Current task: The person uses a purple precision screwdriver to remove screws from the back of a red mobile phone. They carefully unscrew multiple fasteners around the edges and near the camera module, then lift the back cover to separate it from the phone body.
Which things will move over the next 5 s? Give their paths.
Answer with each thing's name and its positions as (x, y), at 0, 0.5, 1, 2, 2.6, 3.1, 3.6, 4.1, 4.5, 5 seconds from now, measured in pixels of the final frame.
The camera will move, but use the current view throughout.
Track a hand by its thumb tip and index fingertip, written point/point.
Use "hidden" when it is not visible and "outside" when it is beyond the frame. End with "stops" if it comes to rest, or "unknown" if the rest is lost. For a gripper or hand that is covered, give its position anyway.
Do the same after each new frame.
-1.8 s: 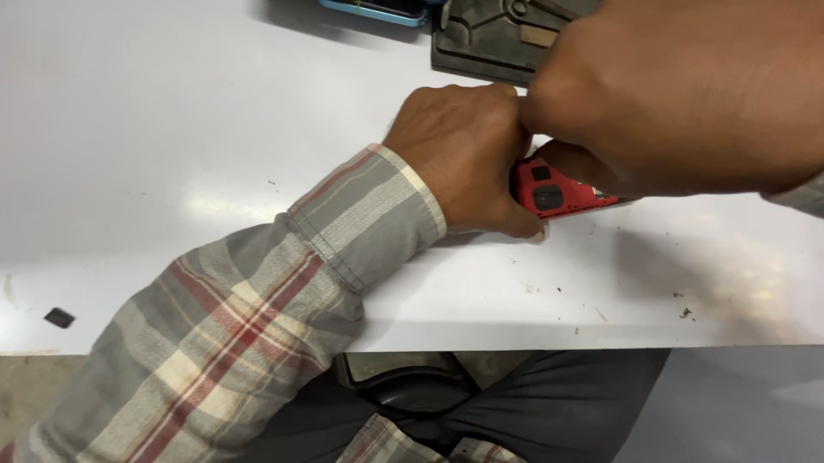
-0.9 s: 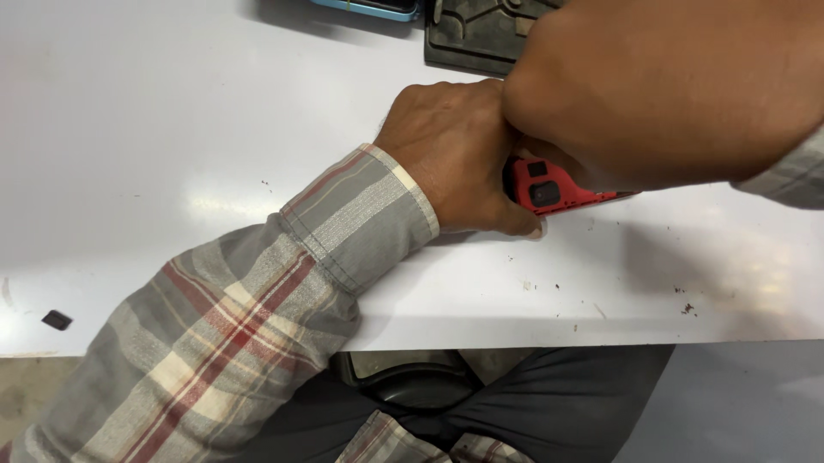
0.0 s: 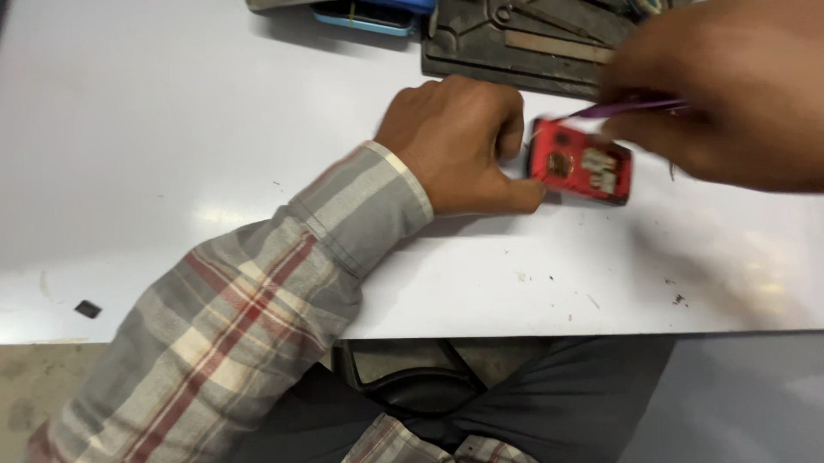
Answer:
red mobile phone: (578, 162) (586, 185) (543, 158) (563, 136) (558, 130) (569, 126) (589, 117) (540, 146) (526, 157) (532, 163)
purple precision screwdriver: (650, 105) (641, 133) (607, 154) (647, 158) (629, 153) (666, 120) (676, 121) (626, 133) (659, 70) outside
left hand: (519, 196)/(488, 159) (545, 223)/(531, 123) (520, 173)/(503, 125) (545, 144)/(505, 121) (553, 139)/(544, 111) (560, 174)/(576, 74) (571, 134)/(568, 98) (548, 124)/(544, 93) (529, 187)/(499, 117) (519, 197)/(511, 132)
right hand: (607, 140)/(604, 105) (613, 156)/(625, 118) (567, 205)/(566, 134) (604, 162)/(615, 125) (585, 163)/(599, 133) (618, 125)/(608, 127) (635, 124)/(643, 102) (591, 134)/(593, 134) (671, 94)/(681, 71) outside

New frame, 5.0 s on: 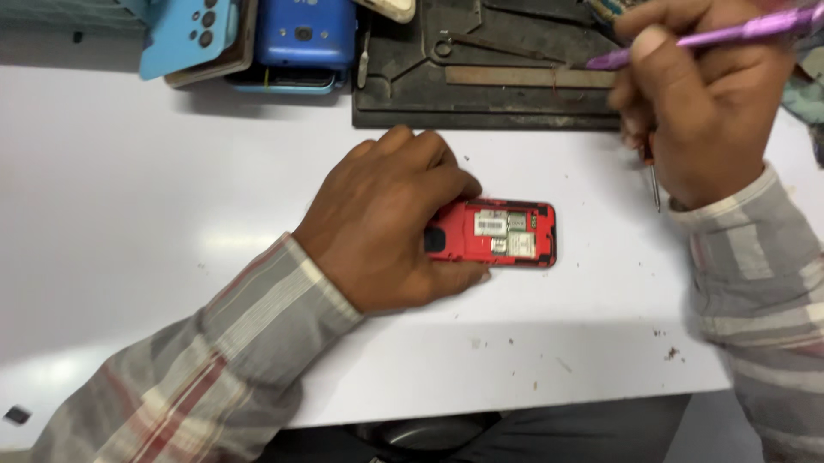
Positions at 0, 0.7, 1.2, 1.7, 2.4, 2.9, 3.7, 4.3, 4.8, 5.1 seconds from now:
red mobile phone: (487, 233) (486, 240) (491, 240) (493, 236) (495, 236) (497, 235) (499, 234) (500, 236) stops
purple precision screwdriver: (702, 41) (647, 81) (661, 77) (696, 84) (669, 127) (647, 125) (646, 121) (639, 126) (658, 107) (661, 86)
tiny black screw: hidden hidden hidden hidden (521, 201) (517, 202) (518, 201) (514, 205) (509, 181) (509, 181)
left hand: (475, 270)/(462, 202) (476, 289)/(470, 212) (475, 288)/(470, 205) (478, 272)/(468, 209) (481, 273)/(467, 209) (480, 270)/(469, 207) (483, 271)/(469, 208) (485, 274)/(471, 208) (486, 273)/(475, 205) (487, 290)/(470, 213)
right hand: (642, 43)/(632, 44) (597, 85)/(593, 84) (609, 80)/(605, 82) (646, 87)/(642, 107) (599, 141)/(607, 161) (579, 142)/(594, 162) (581, 136)/(596, 159) (572, 144)/(587, 161) (592, 112)/(599, 136) (608, 87)/(599, 95)

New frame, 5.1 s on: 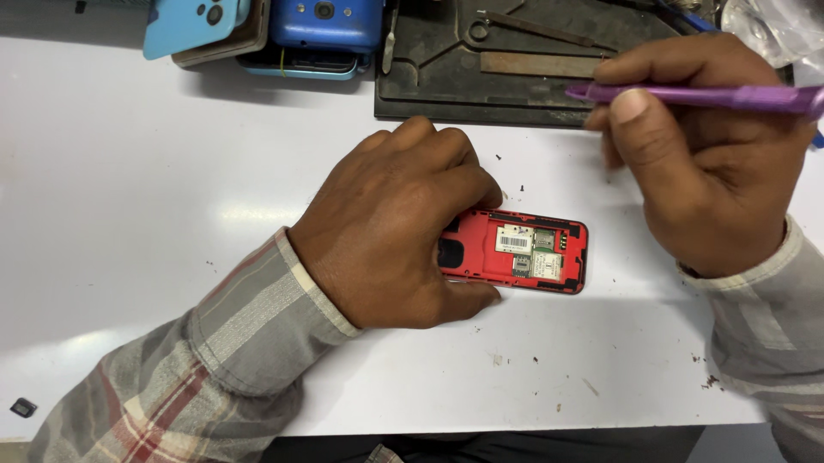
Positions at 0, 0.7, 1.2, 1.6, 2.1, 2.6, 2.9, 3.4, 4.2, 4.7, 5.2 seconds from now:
red mobile phone: (510, 248) (512, 257) (519, 251) (521, 249) (522, 249) (522, 248) (522, 249) (523, 249) (515, 251) (518, 252) (521, 210)
purple precision screwdriver: (695, 98) (570, 175) (589, 191) (591, 197) (599, 193) (600, 202) (597, 205) (711, 111) (688, 157) (664, 160) (631, 120)
left hand: (490, 299)/(478, 218) (476, 293)/(481, 221) (485, 284)/(483, 214) (487, 282)/(484, 212) (489, 281)/(484, 214) (487, 279)/(484, 212) (487, 281)/(484, 214) (483, 281)/(484, 211) (492, 295)/(482, 223) (493, 291)/(490, 225) (510, 249)/(492, 154)
right hand: (637, 95)/(626, 102) (560, 197)/(542, 174) (572, 211)/(557, 200) (571, 218)/(563, 207) (580, 215)/(559, 212) (599, 220)/(567, 207) (592, 223)/(560, 207) (669, 113)/(611, 116) (628, 185)/(589, 190) (559, 210)/(570, 179) (512, 139)/(608, 152)

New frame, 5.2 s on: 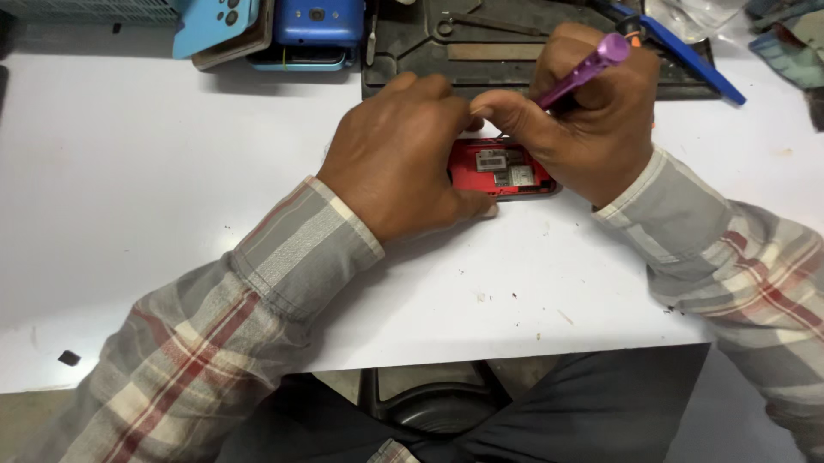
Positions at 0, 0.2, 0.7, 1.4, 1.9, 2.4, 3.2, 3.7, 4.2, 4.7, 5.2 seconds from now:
purple precision screwdriver: (570, 84) (576, 68) (567, 55) (556, 65) (564, 58) (559, 57) (557, 58) (568, 61) (566, 57) (574, 56) (570, 52)
left hand: (489, 208)/(466, 128) (522, 148)/(514, 106) (520, 135)/(518, 109) (526, 130)/(518, 107) (532, 123)/(522, 110) (532, 121)/(518, 111) (529, 127)/(520, 110) (533, 130)/(530, 110) (530, 127)/(524, 111) (534, 121)/(524, 111) (529, 128)/(513, 103)
right hand: (480, 108)/(558, 114) (491, 100)/(565, 113) (556, 65)/(554, 56) (528, 82)/(556, 60) (540, 73)/(550, 60) (555, 59)/(551, 34) (533, 69)/(544, 55) (532, 77)/(558, 56) (539, 68)/(560, 65) (541, 71)/(565, 55) (526, 77)/(568, 69)

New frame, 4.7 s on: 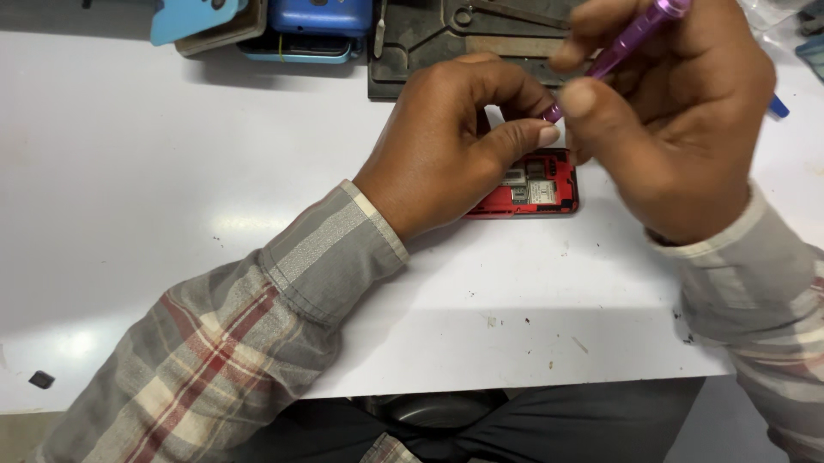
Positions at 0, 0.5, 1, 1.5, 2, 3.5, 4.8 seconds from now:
purple precision screwdriver: (605, 62) (601, 56) (575, 69) (573, 71) (579, 60) (590, 75) outside
left hand: (552, 132)/(542, 119) (547, 141)/(530, 111) (532, 135)/(523, 122) (529, 133)/(526, 111) (539, 126)/(532, 113) (535, 149)/(525, 112) (503, 230)/(480, 155)
right hand: (567, 80)/(596, 60) (549, 84)/(597, 77) (571, 75)/(573, 44) (525, 100)/(572, 84) (555, 77)/(568, 50) (567, 90)/(589, 65) outside

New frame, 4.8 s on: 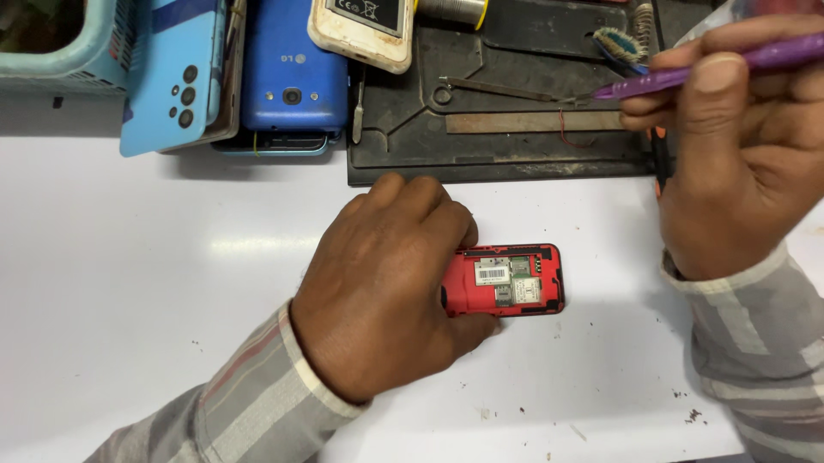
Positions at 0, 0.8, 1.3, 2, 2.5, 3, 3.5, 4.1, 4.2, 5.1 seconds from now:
red mobile phone: (489, 280) (487, 283) (487, 283) (458, 281) (440, 272) stops
purple precision screwdriver: (706, 75) (636, 87) (665, 87) (669, 150) (644, 185) (631, 186) (623, 188) (597, 190) (586, 185) (556, 184)
tiny black screw: hidden hidden hidden (525, 194) (500, 231) (499, 234) (500, 237) (496, 238) hidden hidden
left hand: (490, 327)/(463, 255) (419, 248)/(409, 225) (452, 258)/(428, 225) (460, 321)/(426, 250) (439, 315)/(403, 249) (438, 318)/(401, 248) (435, 323)/(401, 250) (486, 305)/(449, 225) (505, 271)/(489, 204) (528, 238)/(513, 215)
right hand: (710, 77)/(704, 75) (631, 82)/(632, 82) (665, 96)/(665, 95) (681, 139)/(666, 147) (632, 178)/(637, 165) (613, 188)/(634, 167) (604, 189)/(624, 162) (549, 196)/(580, 186) (540, 194)/(576, 183) (509, 206)/(558, 170)

